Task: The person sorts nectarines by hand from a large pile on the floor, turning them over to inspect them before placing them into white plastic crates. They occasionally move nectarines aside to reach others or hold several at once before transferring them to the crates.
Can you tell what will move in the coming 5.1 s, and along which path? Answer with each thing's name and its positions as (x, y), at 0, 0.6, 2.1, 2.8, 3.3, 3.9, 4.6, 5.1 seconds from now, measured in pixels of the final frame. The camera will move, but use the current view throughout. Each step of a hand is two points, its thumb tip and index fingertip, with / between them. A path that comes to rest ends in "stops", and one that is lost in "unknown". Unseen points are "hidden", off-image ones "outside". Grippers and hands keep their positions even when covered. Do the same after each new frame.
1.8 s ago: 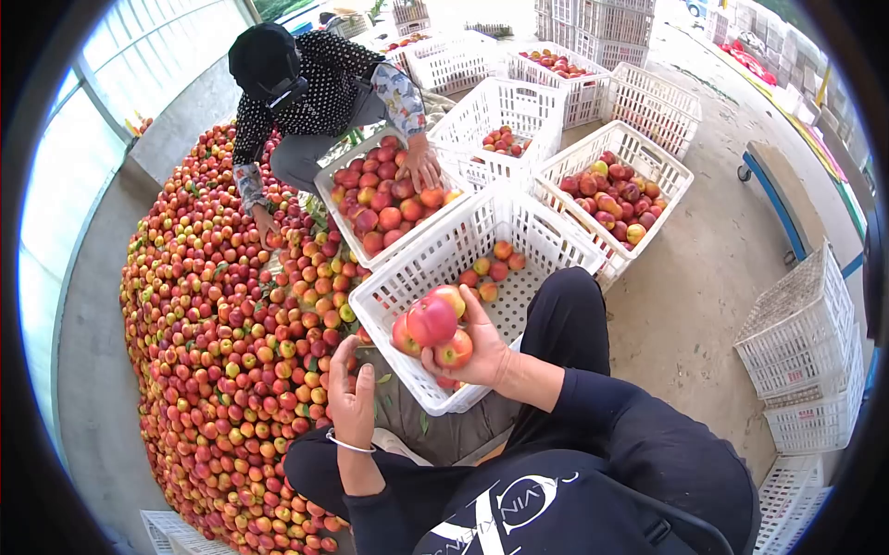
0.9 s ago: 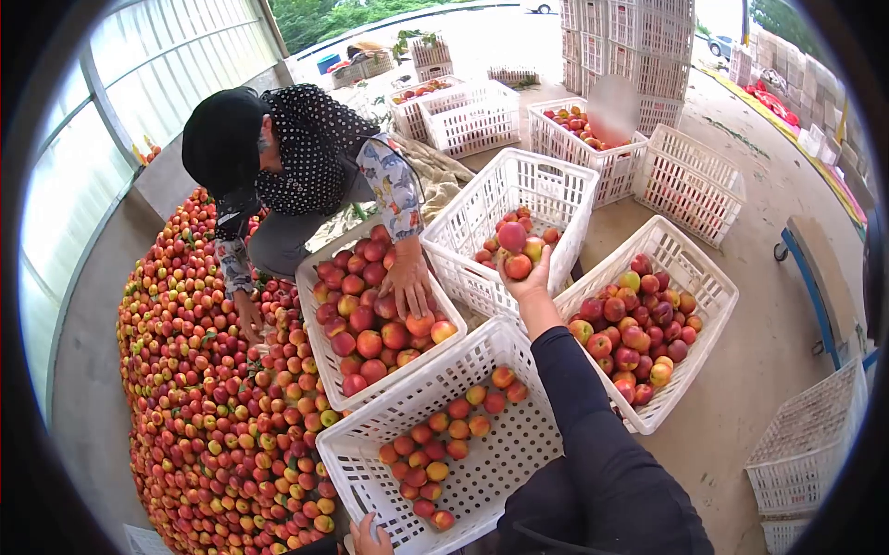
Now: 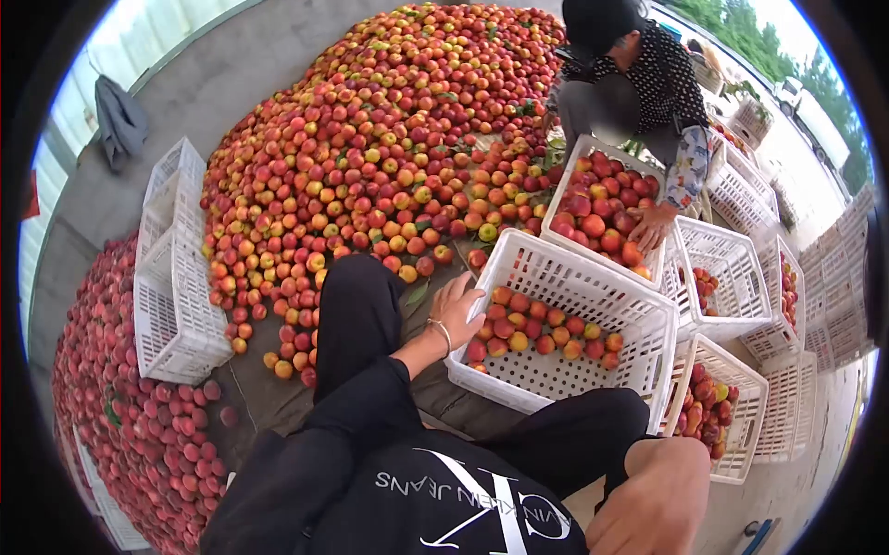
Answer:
red nectarine with leaf: hidden hidden (387, 269) (399, 252) (399, 251) (416, 240) (690, 281) hidden
mottled yellow-red nectarine: hidden hidden (378, 244) (399, 236) (400, 235) (424, 219) (707, 270) hidden
orange-red nectarine: hidden hidden hidden hidden (380, 237) (401, 224) (690, 262) hidden
left hand: (479, 318)/(480, 293) (339, 328)/(336, 321) (383, 252)/(379, 238) (374, 242)/(378, 225) (383, 242)/(380, 230) (382, 216)/(400, 215) (491, 290)/(508, 288) (485, 290)/(501, 287)
right hand: outside (344, 427)/(374, 435) (394, 250)/(385, 260) (413, 227)/(390, 233) (415, 225)/(392, 231) (442, 215)/(412, 215) (718, 274)/(696, 258) (738, 292)/(728, 293)

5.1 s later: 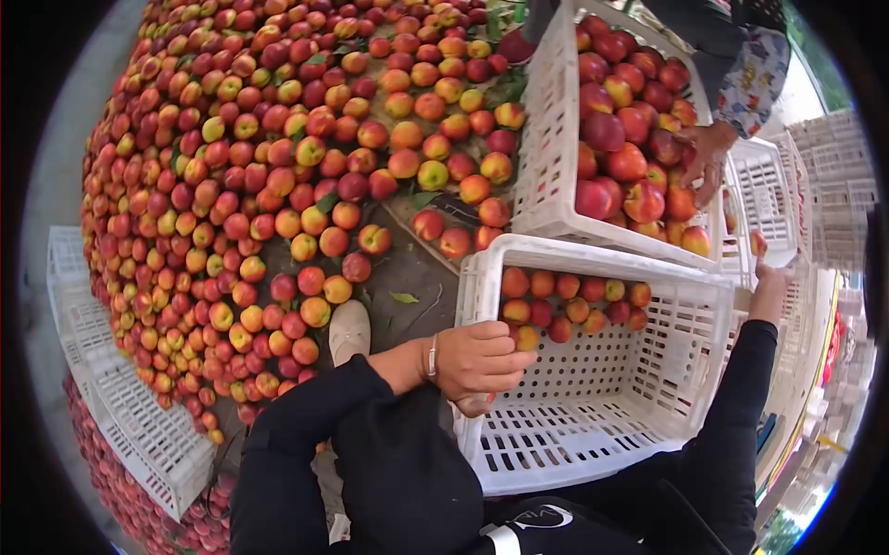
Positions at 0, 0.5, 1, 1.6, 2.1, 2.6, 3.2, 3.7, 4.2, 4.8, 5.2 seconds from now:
red nectarine: hidden (267, 370) (269, 367) (281, 352) (277, 365) (279, 359) (294, 335) (380, 342) (757, 273) (765, 267) (635, 287)
orange-red nectarine: hidden hidden hidden (248, 361) (265, 362) (277, 334) (293, 294) (423, 239) (781, 275) hidden hidden
dark red nectarine: hidden hidden hidden (274, 367) (276, 364) (286, 360) (312, 323) (360, 260) (763, 235) hidden hidden
red and yellow nectarine: hidden hidden hidden hidden hidden hidden (271, 321) (414, 293) (786, 251) hidden hidden
left hand: (493, 404)/(514, 372) (491, 381)/(486, 361) (267, 355)/(256, 338) (261, 369)/(245, 351) (272, 364)/(260, 353) (245, 364)/(236, 348) (257, 339)/(245, 305) (255, 308)/(262, 266) (350, 301)/(352, 281) (363, 303)/(364, 284) (342, 319)/(340, 302)
right hand: (793, 261)/(777, 249) (468, 188)/(423, 182) (278, 305)/(270, 313) (283, 327)/(279, 343) (259, 345)/(266, 354) (280, 307)/(266, 335) (307, 276)/(277, 294) (465, 233)/(369, 221) (790, 289)/(774, 232) (785, 265)/(781, 256) (658, 217)/(654, 248)

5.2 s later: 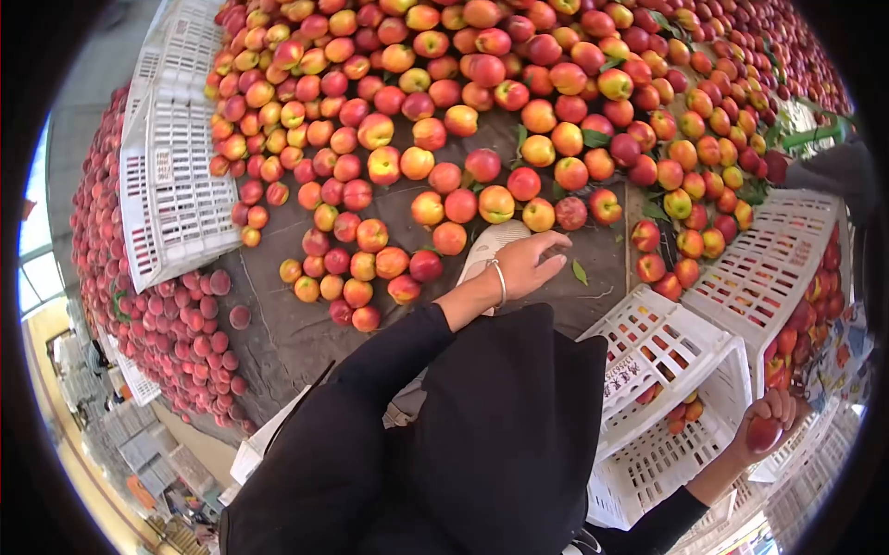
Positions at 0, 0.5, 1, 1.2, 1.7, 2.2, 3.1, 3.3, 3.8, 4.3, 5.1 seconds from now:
red nectarine: (763, 433) (592, 301) (489, 245) (458, 230) (477, 227) (676, 399) hidden hidden hidden hidden hidden
red nectarine: (357, 194) (352, 189) (397, 235) (406, 239) (430, 250) (610, 454) hidden hidden hidden hidden hidden
red and yellow nectarine: hidden (300, 170) (300, 170) (305, 167) (425, 254) (602, 381) hidden hidden hidden hidden hidden
blemished red nectarine: hidden hidden hidden hidden hidden (349, 224) outside outside outside (576, 544) hidden
left hand: (563, 264)/(567, 245) (377, 201)/(361, 179) (320, 168)/(309, 158) (318, 173)/(303, 153) (389, 235)/(396, 206) (352, 243)/(354, 207) outside outside outside (515, 512)/(557, 517) (530, 527)/(569, 539)
right hand: (803, 411)/(787, 423) (616, 227)/(597, 254) (451, 222)/(434, 229) (493, 214)/(445, 229) (514, 205)/(449, 212) (706, 403)/(654, 365) outside/(618, 554) outside outside (588, 552)/(586, 540) outside

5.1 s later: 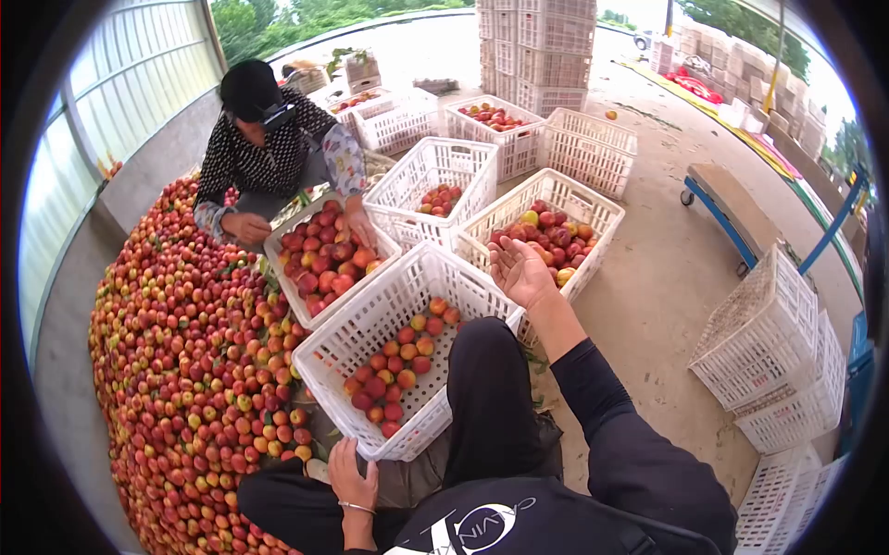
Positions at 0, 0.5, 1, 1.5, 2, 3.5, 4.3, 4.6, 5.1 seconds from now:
pinkish red nectarine: hidden hidden outside (284, 533) (302, 508) (287, 478) (364, 383) hidden hidden
orange nectarine: hidden outside outside outside outside (287, 463) (397, 367) hidden hidden
red and yellow nectarine: hidden outside outside outside outside (315, 481) (392, 391) hidden hidden
large pinkish red nectarine: hidden hidden hidden hidden hidden (282, 550) (226, 534) (254, 487) (477, 291)
left hand: (372, 465)/(352, 441) outside (312, 551)/(305, 554) (279, 529)/(282, 530) outside (286, 545)/(273, 548) (221, 537)/(218, 532) (268, 493)/(230, 471) (276, 459)/(255, 438)
right hand: (514, 240)/(504, 241) (344, 369)/(332, 376) (281, 434)/(281, 440) (268, 490)/(282, 500) (288, 502)/(295, 511) (274, 451)/(272, 476) (390, 358)/(385, 370) (360, 389)/(350, 396) (492, 267)/(471, 273)

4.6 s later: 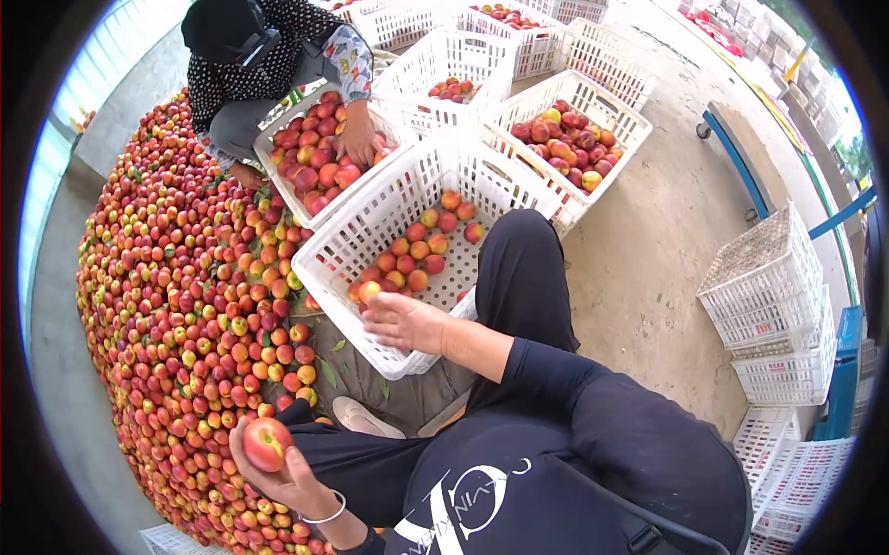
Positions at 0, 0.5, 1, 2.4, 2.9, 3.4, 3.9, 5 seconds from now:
large pinkish red nectarine: (267, 444) (533, 174) hidden hidden hidden hidden hidden hidden
orange nectarine: hidden hidden hidden (302, 425) (308, 429) (315, 433) (295, 388) (377, 314)
yellow-orange nectarine: hidden hidden hidden (326, 494) (308, 436) (302, 428) (276, 376) (410, 264)
dark red nectarine: hidden hidden hidden hidden (329, 498) (329, 500) (342, 501) (346, 312)
left hand: (285, 449)/(234, 429) (291, 403)/(262, 379) (273, 504)/(264, 500) (329, 484)/(314, 485) (329, 487)/(318, 493) (334, 492)/(323, 500) (341, 495)/(339, 504) (327, 313)/(350, 300)
right hand: (381, 295)/(367, 304) (551, 149)/(528, 152) (575, 117)/(549, 113) (289, 416)/(294, 427) (299, 432)/(312, 440) (293, 416)/(303, 436) (275, 359)/(273, 382) (421, 251)/(398, 267)

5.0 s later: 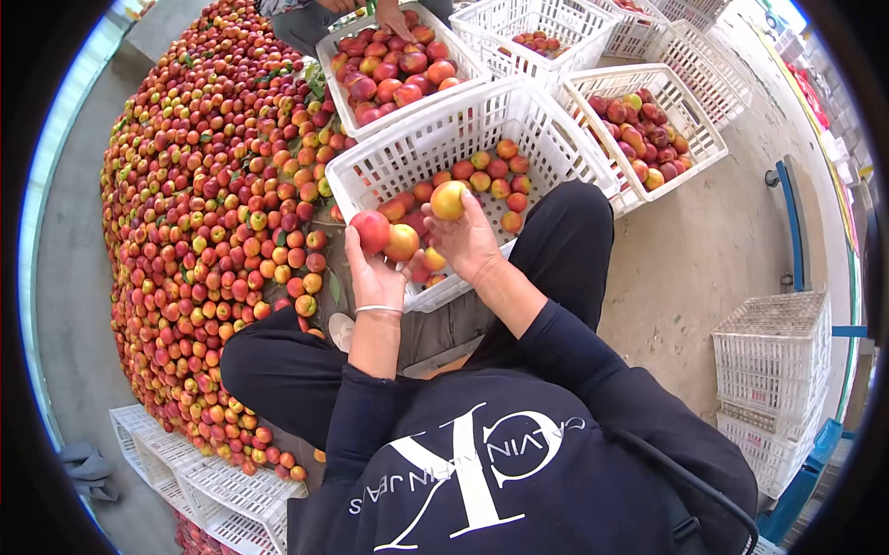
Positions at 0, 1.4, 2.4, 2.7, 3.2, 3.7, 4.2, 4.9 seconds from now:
yellow nectarine: hidden hidden (322, 454) (297, 426) (269, 353) (279, 342) (278, 277) (463, 168)
red and yellow nectarine: hidden hidden (338, 431) (338, 431) (335, 429) (248, 358) (285, 243) hidden
left hand: (348, 228)/(376, 220) (402, 259)/(387, 245) (322, 452)/(313, 462) (294, 418)/(293, 421) (341, 426)/(329, 424) (239, 362)/(242, 346) (288, 351)/(300, 338) (327, 400)/(335, 395)
right hand: (465, 190)/(436, 200) (477, 124)/(454, 126) (288, 249)/(288, 260) (254, 293)/(259, 306) (275, 319)/(273, 335) (274, 310)/(279, 322) (300, 224)/(281, 242) (487, 152)/(466, 154)

